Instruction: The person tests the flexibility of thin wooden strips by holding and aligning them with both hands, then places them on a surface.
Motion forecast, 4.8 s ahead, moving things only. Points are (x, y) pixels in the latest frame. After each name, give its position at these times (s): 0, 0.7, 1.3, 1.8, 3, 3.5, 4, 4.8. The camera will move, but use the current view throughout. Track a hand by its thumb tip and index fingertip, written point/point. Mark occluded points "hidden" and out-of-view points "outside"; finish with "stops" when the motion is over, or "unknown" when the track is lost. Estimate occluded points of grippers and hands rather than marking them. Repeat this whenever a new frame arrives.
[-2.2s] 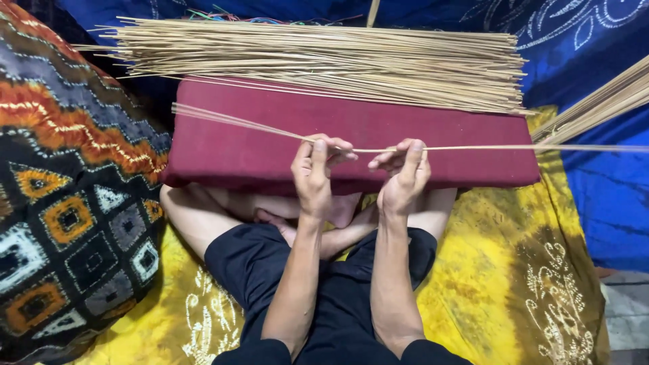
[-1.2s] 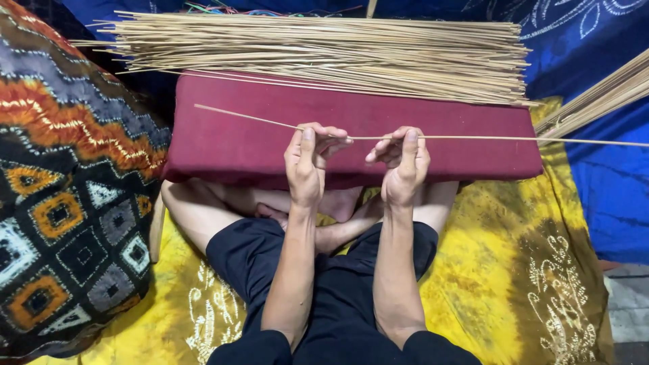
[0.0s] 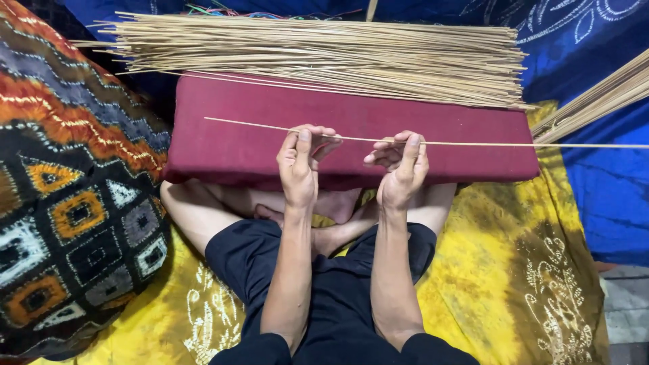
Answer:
thin wooden strip: (458, 144) (479, 141) (491, 151) (499, 147) (541, 180) (550, 139) (552, 137) (541, 133)
left hand: (302, 132)/(319, 131) (321, 135)/(334, 137) (321, 132)/(335, 127) (305, 132)/(320, 131) (304, 134)/(318, 127) (307, 132)/(321, 130) (306, 133)/(322, 132) (296, 134)/(316, 136)
right hand: (420, 139)/(400, 139) (414, 139)/(394, 141) (415, 138)/(396, 140) (407, 135)/(386, 137) (396, 136)/(376, 139) (400, 136)/(380, 141) (401, 137)/(381, 140) (394, 137)/(376, 140)

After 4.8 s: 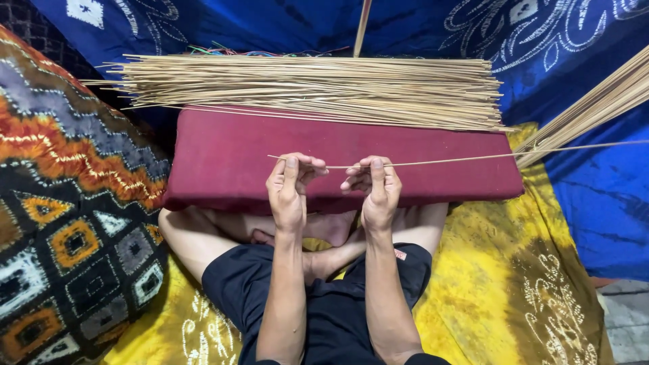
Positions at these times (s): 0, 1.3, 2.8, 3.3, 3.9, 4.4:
thin wooden strip: (512, 154) (479, 168) (431, 164) (406, 167) (396, 167) (363, 164)
left hand: (290, 159)/(308, 160) (288, 161)/(298, 150) (294, 159)/(302, 155) stops
right hand: (381, 160)/(365, 164) (388, 163)/(373, 166) (405, 160)/(387, 160) (409, 163)/(391, 162) (413, 165)/(393, 163) (407, 165)/(393, 165)

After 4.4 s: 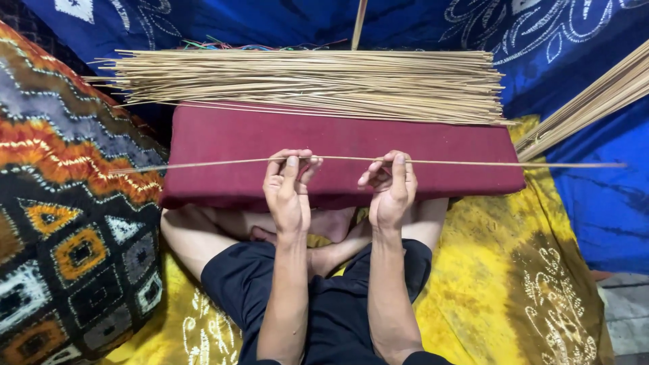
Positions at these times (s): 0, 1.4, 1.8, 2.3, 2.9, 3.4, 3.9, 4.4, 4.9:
thin wooden strip: (360, 158) (302, 159) (306, 157) (277, 160) (282, 161) (284, 161) (279, 160) (273, 155) (267, 167)
left hand: (291, 158)/(293, 151) (305, 158)/(310, 154) (287, 157)/(296, 153) (288, 159)/(298, 157) (297, 158)/(308, 154) (286, 158)/(296, 154) (313, 159)/(321, 157) (313, 158)/(322, 156) (325, 160)/(336, 153)
right hand: (405, 158)/(390, 158) (415, 155)/(397, 157) (417, 158)/(399, 157) (415, 158)/(396, 161) (429, 160)/(411, 161) (425, 157)/(408, 160) (425, 158)/(406, 162) (429, 156)/(408, 161) (420, 159)/(397, 165)

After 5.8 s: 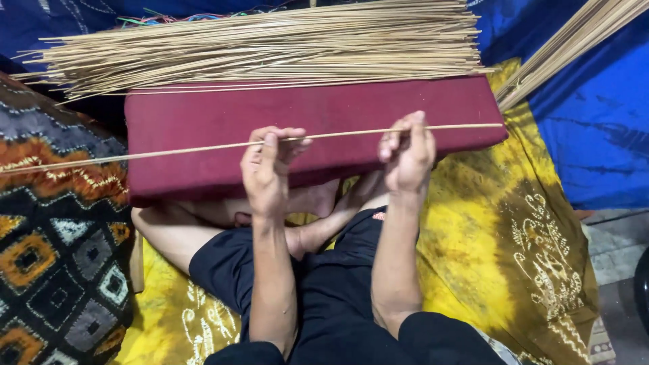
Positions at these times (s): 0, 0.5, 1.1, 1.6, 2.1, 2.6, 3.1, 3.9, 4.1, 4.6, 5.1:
thin wooden strip: (241, 144) (303, 141) (333, 141) (349, 146) (371, 142) (382, 141) (416, 135) (383, 136) (361, 137) (316, 132) (262, 131)
left hand: (266, 135)/(280, 132) (265, 136)/(283, 139) (260, 141)/(278, 142) (277, 146)/(296, 154) (276, 144)/(297, 149) (282, 144)/(301, 151) (279, 146)/(297, 152) (225, 150)/(244, 149) (195, 151)/(214, 149) (149, 157)/(162, 149) (210, 129)/(220, 126)
right hand: (427, 115)/(406, 127) (404, 120)/(384, 124) (406, 124)/(386, 131) (379, 129)/(360, 144) (379, 129)/(355, 143) (387, 130)/(363, 145) (379, 131)/(355, 147) (389, 121)/(366, 129) (396, 119)/(373, 126) (452, 106)/(437, 106) (412, 108)/(394, 110)

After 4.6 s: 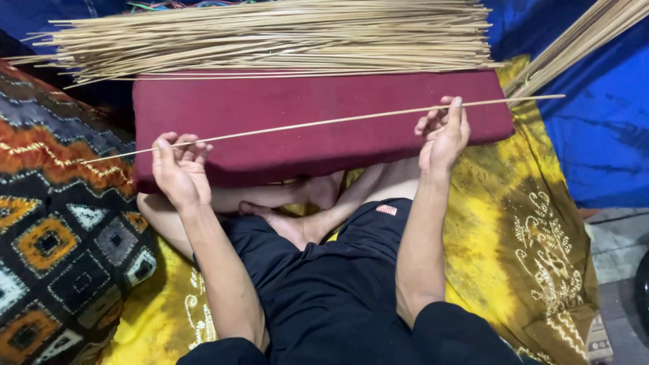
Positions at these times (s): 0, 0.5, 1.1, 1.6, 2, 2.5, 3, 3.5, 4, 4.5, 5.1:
thin wooden strip: (324, 122) (270, 119) (246, 129) (233, 119) (245, 114) (197, 125) (206, 156) (205, 128) (202, 128) (190, 127) (179, 140)
left hand: (155, 142)/(169, 134) (218, 115)/(228, 112) (266, 119)/(272, 109) (263, 117)/(272, 111) (298, 102)/(313, 99) (265, 119)/(290, 113) (352, 124)/(370, 125) (285, 118)/(308, 119) (298, 116)/(316, 118) (290, 114)/(307, 115) (316, 124)/(326, 122)
right hand: (463, 101)/(447, 100) (421, 101)/(403, 103) (390, 110)/(371, 113) (391, 113)/(371, 118) (412, 97)/(387, 98) (397, 115)/(368, 125) (452, 113)/(430, 113) (401, 120)/(381, 117) (418, 119)/(399, 117) (421, 112)/(411, 107) (427, 118)/(405, 120)

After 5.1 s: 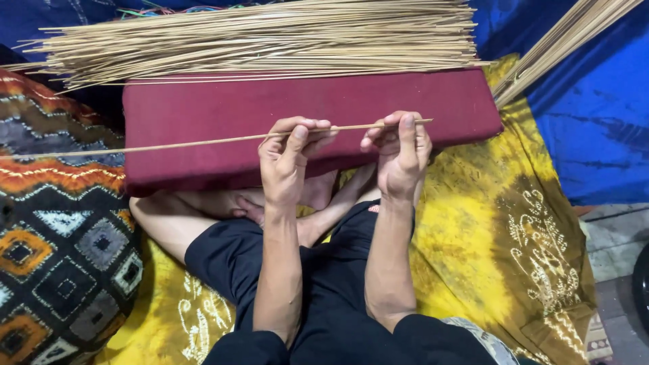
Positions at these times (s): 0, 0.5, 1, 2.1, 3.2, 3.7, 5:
thin wooden strip: (157, 147) (171, 136) (200, 134) (282, 127) (315, 125) (329, 126) (435, 120)
left hand: (300, 127)/(311, 125) (283, 123)/(302, 126) (307, 122)/(323, 118) (279, 127)/(283, 120) (266, 130)/(267, 125) stops
right hand: (414, 119)/(392, 121) (419, 119)/(399, 120) (416, 119)/(395, 119) (432, 118)/(414, 119) (418, 121)/(402, 118) (413, 124)/(394, 122) (401, 122)/(382, 119)

